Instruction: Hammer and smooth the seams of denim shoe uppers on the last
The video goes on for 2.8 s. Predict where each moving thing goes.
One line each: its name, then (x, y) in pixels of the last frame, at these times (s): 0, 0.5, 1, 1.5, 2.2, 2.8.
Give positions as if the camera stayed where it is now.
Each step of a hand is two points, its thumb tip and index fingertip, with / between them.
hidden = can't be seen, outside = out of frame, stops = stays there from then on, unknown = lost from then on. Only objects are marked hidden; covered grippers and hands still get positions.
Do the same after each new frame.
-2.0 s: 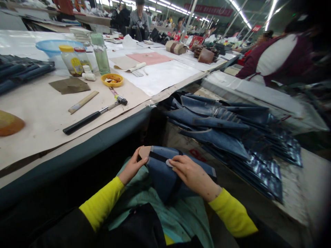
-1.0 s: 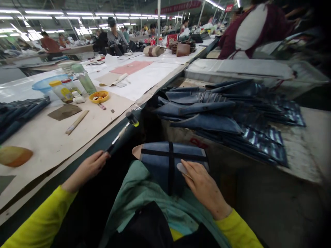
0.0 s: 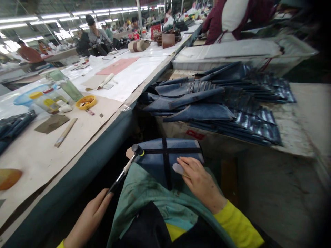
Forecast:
black-handled hammer: (123, 173) (139, 162) (142, 163) (149, 168) (176, 156) (141, 161)
blue denim shoe upper: (165, 160) (165, 157) (166, 155) (166, 155) (167, 150) (166, 155)
left hand: (112, 197)/(114, 195) (130, 185)/(133, 182) (131, 182)/(133, 177) (138, 182)/(139, 180) (166, 166)/(164, 167) (129, 181)/(130, 175)

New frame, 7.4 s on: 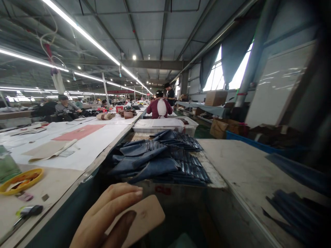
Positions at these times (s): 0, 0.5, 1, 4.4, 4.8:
blue denim shoe upper: hidden hidden hidden (147, 202) (76, 205)
tan wooden last: (142, 219) (148, 215) (151, 212) hidden outside
small grey smoothing tool: hidden hidden outside (201, 177) (127, 158)

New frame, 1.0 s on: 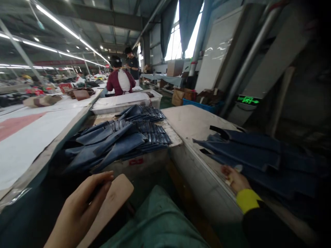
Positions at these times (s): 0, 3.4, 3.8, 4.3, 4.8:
blue denim shoe upper: hidden (99, 199) outside (99, 229) (105, 226)
tan wooden last: (113, 200) hidden outside outside outside
small grey smoothing tool: (237, 169) (160, 146) (23, 165) (112, 163) (137, 187)
left hand: (108, 189)/(110, 177) outside unknown
right hand: (224, 163)/(221, 162) (143, 152)/(145, 152) outside/(26, 185) (104, 173)/(104, 169) (134, 190)/(131, 187)

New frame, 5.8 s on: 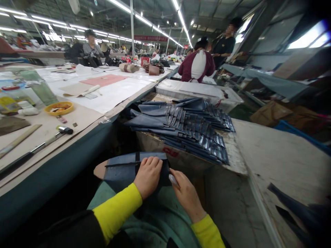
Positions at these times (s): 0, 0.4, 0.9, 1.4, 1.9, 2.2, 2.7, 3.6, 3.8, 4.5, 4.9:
blue denim shoe upper: (132, 171) (134, 170) (134, 170) (134, 168) (129, 165) (128, 164) (137, 167) (135, 178) (135, 180) (135, 174) (136, 177)
tan wooden last: (100, 170) (105, 170) (108, 166) (112, 162) (106, 160) (101, 161) (99, 160) (84, 170) (86, 168) (92, 158) (86, 165)
small grey smoothing tool: (173, 180) (178, 177) (167, 163) (163, 161) (155, 163) (151, 165) (143, 164) (140, 166) (139, 166) (137, 163) (136, 163)
left hand: (160, 171)/(163, 166) (163, 172)/(167, 165) (161, 173)/(165, 164) (159, 174)/(164, 166) (147, 174)/(152, 165) (145, 174)/(149, 165) (134, 174)/(140, 164) (134, 172)/(138, 166) (133, 174)/(138, 167) stops
right hand: (174, 181)/(169, 172) (176, 178)/(171, 169) (172, 169)/(168, 161) (166, 167)/(162, 160) (157, 169)/(153, 161) (155, 172)/(150, 163) (146, 170)/(142, 162) (144, 168)/(140, 164) (143, 169)/(138, 166) (139, 166)/(136, 165) (139, 167)/(136, 163)

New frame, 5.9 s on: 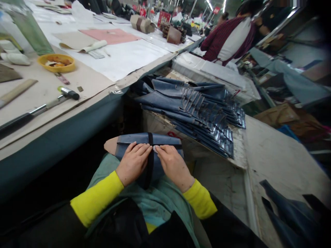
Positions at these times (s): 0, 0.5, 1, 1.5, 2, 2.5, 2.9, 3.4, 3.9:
black-handled hammer: (34, 113) (34, 113) (34, 113) (34, 113) (34, 113) (34, 113) (34, 113) (34, 113) (27, 113)
blue denim shoe upper: (150, 157) (147, 159) (142, 158) (146, 155) (145, 158) (147, 159) (142, 155) (145, 159) (148, 158)
small grey smoothing tool: (155, 148) (146, 147) (133, 146) (119, 145) (144, 147) (145, 147) (139, 144) (147, 145) (158, 159)
left hand: (147, 157)/(153, 148) (139, 155)/(144, 147) (126, 152)/(131, 146) (115, 151)/(118, 143) (118, 151)/(122, 141) (123, 154)/(126, 143) (136, 151)/(139, 144) (118, 150)/(121, 146) (31, 117)/(19, 121)
right hand: (160, 155)/(154, 148) (150, 152)/(144, 147) (135, 149)/(131, 146) (121, 147)/(118, 146) (147, 150)/(143, 149) (149, 152)/(144, 148) (143, 148)/(139, 144) (149, 148)/(145, 144) (162, 164)/(157, 155)

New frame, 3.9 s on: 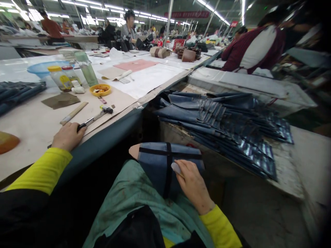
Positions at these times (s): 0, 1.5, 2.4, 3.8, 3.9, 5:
black-handled hammer: (85, 124) (148, 155) (161, 159) (179, 166) (182, 165) (161, 160)
blue denim shoe upper: (167, 165) (169, 162) (170, 161) (173, 157) stops
tan wooden last: (134, 151) (135, 150) (139, 150) (144, 153) (145, 154) (141, 150)
small grey smoothing tool: (176, 167) (180, 172) (182, 174) (185, 176) (186, 176) (184, 171)
left hand: (88, 126)/(80, 129) (140, 172)/(140, 177) (151, 171)/(150, 174) (168, 170)/(163, 175) (169, 169)/(164, 174) (151, 169)/(148, 171)
right hand: (180, 172)/(175, 163) (185, 177)/(179, 165) (187, 177)/(182, 164) stops

